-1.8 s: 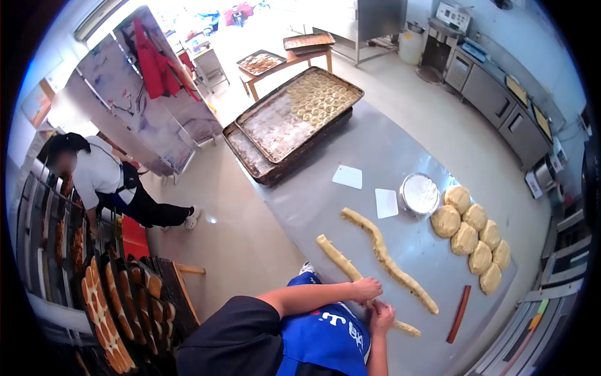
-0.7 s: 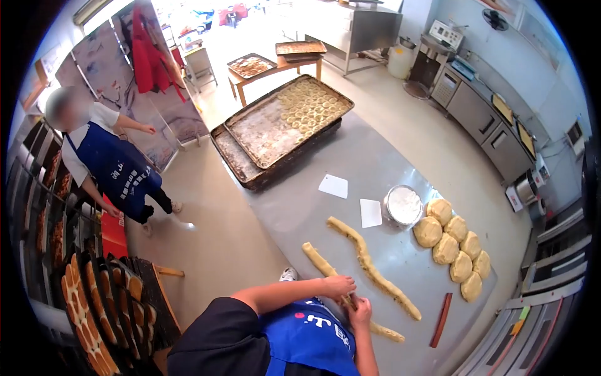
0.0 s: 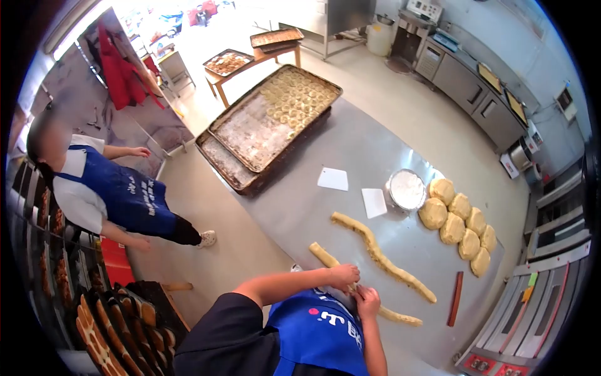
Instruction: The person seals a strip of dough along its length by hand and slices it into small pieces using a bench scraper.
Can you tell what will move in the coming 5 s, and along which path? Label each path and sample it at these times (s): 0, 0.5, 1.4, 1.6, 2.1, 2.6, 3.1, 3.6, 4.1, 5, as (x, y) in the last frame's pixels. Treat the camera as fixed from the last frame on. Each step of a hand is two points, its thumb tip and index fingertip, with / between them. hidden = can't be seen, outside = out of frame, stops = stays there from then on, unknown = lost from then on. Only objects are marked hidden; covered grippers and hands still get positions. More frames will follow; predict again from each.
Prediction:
long straight dough strip: (359, 292) (357, 296) (362, 295) (362, 294) (360, 292) (357, 291) (354, 288) (356, 290) (348, 283) (350, 285)
left hand: (345, 293)/(352, 283) (341, 287)/(348, 280) (331, 278)/(337, 270) (329, 278)/(336, 270) (328, 276)/(333, 269) (317, 267)/(324, 258) (311, 265)/(317, 257) (312, 261)/(318, 253) (307, 254)/(312, 248) (303, 252)/(313, 239)
right hand: (352, 294)/(359, 286) (345, 295)/(354, 282) (342, 288)/(351, 278) (342, 287)/(348, 276) (337, 279)/(340, 272) (329, 276)/(333, 267) (321, 269)/(326, 261) (318, 264)/(322, 258) (314, 260)/(315, 254) (327, 271)/(334, 263)

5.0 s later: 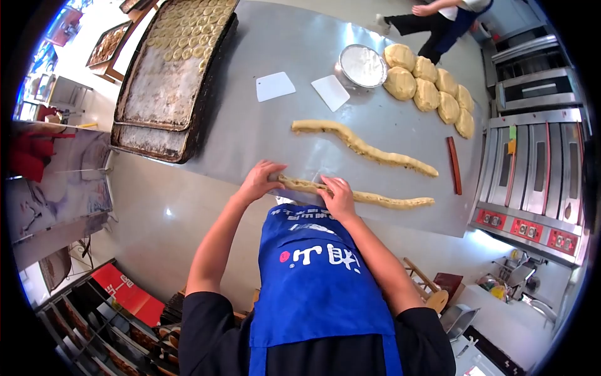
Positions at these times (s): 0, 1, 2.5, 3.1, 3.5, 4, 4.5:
left hand: (283, 185)/(285, 165) (285, 186)/(280, 177) (297, 187)/(300, 179) (315, 191)/(317, 183) (321, 194)/(324, 185) (330, 193)/(331, 186) (341, 197)/(341, 190)
right hand: (319, 191)/(322, 179) (313, 193)/(314, 185) (316, 192)/(315, 180) (330, 195)/(333, 181) (330, 193)/(332, 189) (339, 192)/(339, 184) (354, 197)/(354, 188)

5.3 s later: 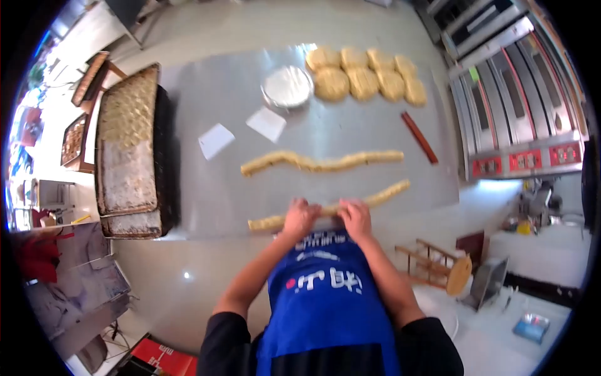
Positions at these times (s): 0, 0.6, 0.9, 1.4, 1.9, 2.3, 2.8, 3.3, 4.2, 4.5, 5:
long straight dough strip: (332, 210) (342, 207) (344, 209) (339, 208) (340, 207) (341, 208) (344, 208) (338, 208) (318, 190) (325, 195) (337, 203)
left hand: (318, 215)/(319, 209) (333, 215)/(333, 201) (331, 217)/(324, 199) (331, 215)/(327, 210) (339, 212)/(338, 203) (346, 209)/(345, 201) (359, 207)/(358, 201) (318, 224)/(305, 204) (287, 207)/(274, 196) (327, 203)/(310, 182) (364, 211)/(357, 187)
right hand: (341, 212)/(342, 203) (348, 214)/(348, 206) (344, 217)/(340, 211) (350, 208)/(349, 204) (349, 210)/(348, 205) (371, 199)/(371, 192) (365, 208)/(364, 196) (353, 210)/(355, 190) (317, 200)/(321, 188) (333, 194)/(336, 180) (379, 204)/(382, 185)

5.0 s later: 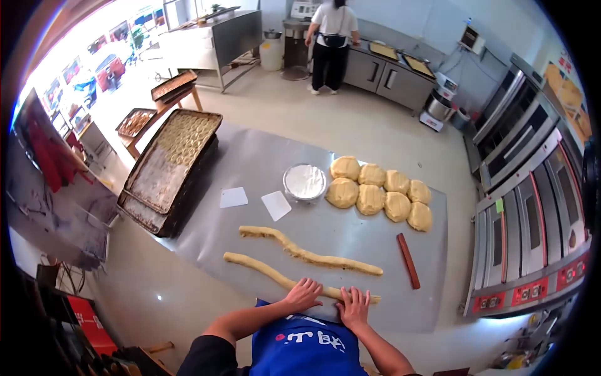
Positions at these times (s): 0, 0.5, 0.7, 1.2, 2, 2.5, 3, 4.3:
long straight dough strip: (300, 288) (296, 286) (296, 286) (307, 283) (315, 286) (310, 290) (310, 286) (311, 284)
left hand: (321, 305)/(323, 283) (334, 297)/(331, 285) (332, 300)/(329, 287) (346, 295)/(340, 282) (350, 295)/(352, 276) (342, 312)/(345, 293) (346, 301)/(345, 280) (308, 278)/(308, 255)
right hand: (337, 304)/(346, 289) (351, 292)/(364, 286) (351, 293)/(364, 287) (356, 297)/(364, 289) (348, 299)/(360, 282) (343, 316)/(349, 299) (349, 302)/(360, 284) (329, 287)/(340, 268)

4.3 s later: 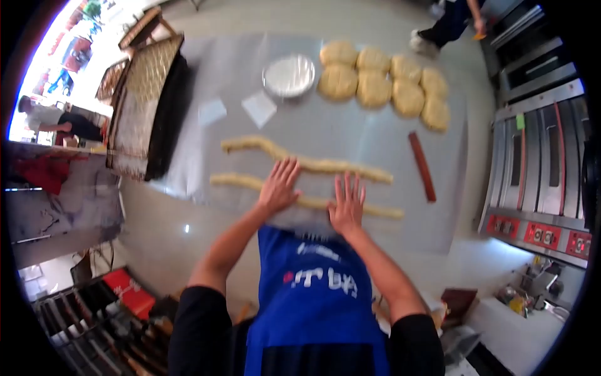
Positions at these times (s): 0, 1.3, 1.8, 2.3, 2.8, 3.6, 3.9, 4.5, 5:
long straight dough strip: (306, 200) (302, 199) (288, 186) (290, 188) (305, 187) (304, 204) (295, 200) (306, 202) (300, 200)
white plastic bench scraper: (259, 109) (259, 109) (259, 109) (259, 109) (259, 109) (259, 109) (259, 109) (264, 112) (294, 136)
left hand: (302, 192)/(299, 165) (263, 199)/(256, 180) (255, 186)/(242, 163) (230, 195)/(220, 181) (289, 182)/(284, 154) (348, 219)/(349, 198) (307, 173)/(304, 162) (271, 121)/(257, 93) (293, 157)/(299, 150)
right hand: (327, 202)/(338, 178) (283, 217)/(283, 193) (284, 197)/(287, 172) (309, 194)/(322, 173) (338, 178)/(355, 160) (374, 217)/(387, 199) (384, 200)/(397, 192) (392, 191)/(393, 196) (383, 196)/(389, 192)

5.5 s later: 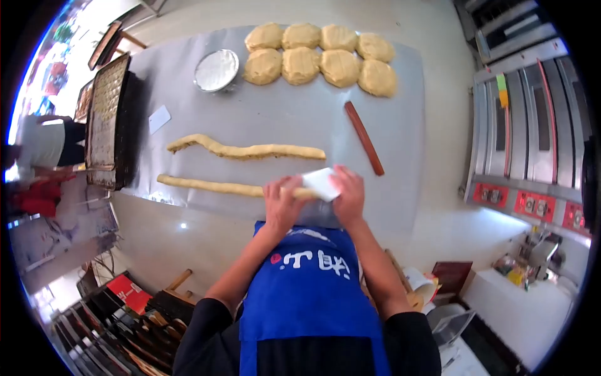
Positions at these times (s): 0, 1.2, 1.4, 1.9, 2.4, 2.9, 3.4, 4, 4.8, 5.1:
white plastic bench scraper: (321, 184) (357, 195) (349, 195) (351, 191) (346, 186) (342, 186) (339, 189) (335, 191) (343, 192) (352, 197)
left hand: (308, 196)/(301, 180) (342, 195)/(341, 187) (341, 194)/(341, 187) (341, 195)/(342, 189) (339, 193)/(339, 187) (337, 193)/(337, 188) (333, 195)/(333, 188) (330, 194)/(329, 187) (330, 198)/(327, 184) (328, 204)/(329, 187)
right hand: (331, 187)/(331, 175) (356, 204)/(361, 202) (348, 204)/(353, 200) (352, 202)/(357, 197) (344, 196)/(349, 193) (341, 196)/(345, 190) (341, 198)/(346, 193) (336, 199)/(343, 191) (340, 201)/(350, 193) (351, 201)/(363, 196)

